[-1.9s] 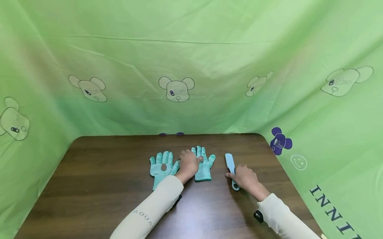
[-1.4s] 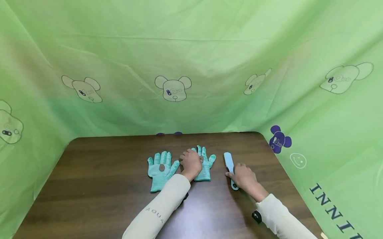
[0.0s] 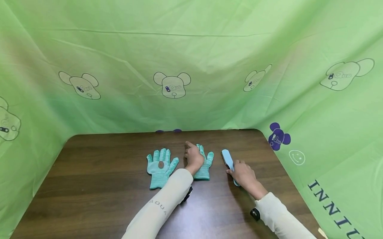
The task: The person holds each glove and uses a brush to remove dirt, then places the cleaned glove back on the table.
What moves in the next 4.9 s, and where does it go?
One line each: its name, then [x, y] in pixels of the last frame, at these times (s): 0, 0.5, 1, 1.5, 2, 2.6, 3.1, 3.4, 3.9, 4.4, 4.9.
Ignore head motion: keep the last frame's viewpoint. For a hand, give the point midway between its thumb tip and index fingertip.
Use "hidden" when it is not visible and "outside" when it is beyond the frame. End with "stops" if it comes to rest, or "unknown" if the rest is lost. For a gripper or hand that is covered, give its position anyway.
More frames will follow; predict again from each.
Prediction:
light blue scrub brush: [231, 167] [228, 161] [222, 152] [218, 151] [219, 151] [218, 153] [218, 154] [222, 153] [217, 161] [215, 163] [222, 160]
left hand: [196, 148] [200, 151] [198, 152] [202, 156] [202, 157] [204, 158] [202, 157] [200, 158] [202, 158] stops
right hand: [237, 170] [234, 166] [215, 156] [212, 158] [212, 157] [211, 160] [211, 161] [216, 157] [219, 163] [218, 166] [224, 162]

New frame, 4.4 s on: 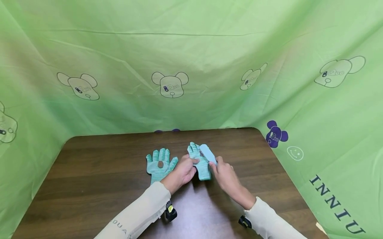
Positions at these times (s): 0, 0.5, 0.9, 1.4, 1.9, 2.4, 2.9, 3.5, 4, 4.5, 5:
light blue scrub brush: [214, 161] [220, 158] [213, 161] [223, 155] [213, 158] [212, 156] [212, 156] [214, 156] [211, 156] [218, 151] [212, 154]
right hand: [217, 164] [222, 160] [216, 164] [224, 158] [217, 162] [216, 161] [216, 161] [217, 159] [215, 160] [219, 155] [217, 159]

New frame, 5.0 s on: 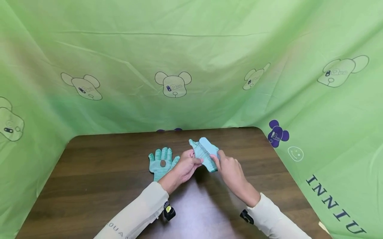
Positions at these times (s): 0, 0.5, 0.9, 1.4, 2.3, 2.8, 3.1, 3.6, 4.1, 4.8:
light blue scrub brush: [215, 153] [224, 147] [213, 153] [222, 150] [221, 149] [213, 151] [218, 149] [211, 153] [219, 149] [215, 150]
right hand: [220, 158] [226, 152] [219, 158] [227, 155] [226, 155] [219, 158] [223, 155] [217, 158] [224, 155] [221, 158]

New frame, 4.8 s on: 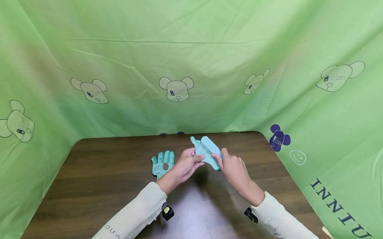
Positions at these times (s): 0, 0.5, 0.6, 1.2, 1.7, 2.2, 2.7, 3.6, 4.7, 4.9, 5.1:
light blue scrub brush: [217, 152] [226, 148] [223, 149] [222, 149] [213, 153] [221, 149] [213, 153] [214, 152] [217, 150] [220, 149] [223, 147]
right hand: [223, 159] [229, 155] [226, 156] [227, 156] [221, 159] [227, 155] [221, 159] [221, 159] [224, 158] [227, 156] [228, 153]

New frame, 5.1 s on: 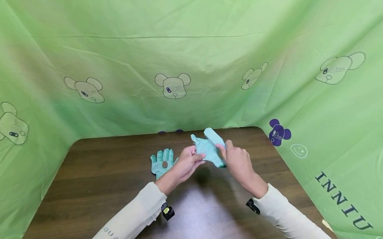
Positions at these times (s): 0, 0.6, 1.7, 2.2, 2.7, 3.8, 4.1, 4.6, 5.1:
teal knit glove: [207, 149] [207, 151] [203, 148] [202, 148] [200, 145] [203, 145] stops
light blue scrub brush: [221, 143] [217, 146] [219, 144] [214, 147] [221, 142] [208, 151] [214, 143] [220, 140] [214, 144]
left hand: [206, 156] [209, 152] [204, 151] [205, 147] [202, 150] [205, 148] stops
right hand: [227, 150] [226, 152] [226, 151] [221, 155] [229, 151] [217, 156] [221, 150] [227, 147] [221, 153]

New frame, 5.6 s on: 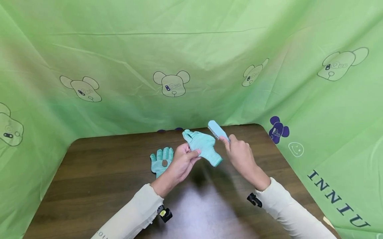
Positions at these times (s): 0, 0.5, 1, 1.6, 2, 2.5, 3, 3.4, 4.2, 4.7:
light blue scrub brush: [224, 137] [214, 142] [219, 140] [214, 144] [219, 141] [213, 147] [219, 142] [209, 151] [220, 140] [214, 143]
right hand: [230, 145] [222, 150] [227, 147] [220, 153] [226, 148] [219, 155] [226, 148] [217, 156] [225, 149] [221, 150]

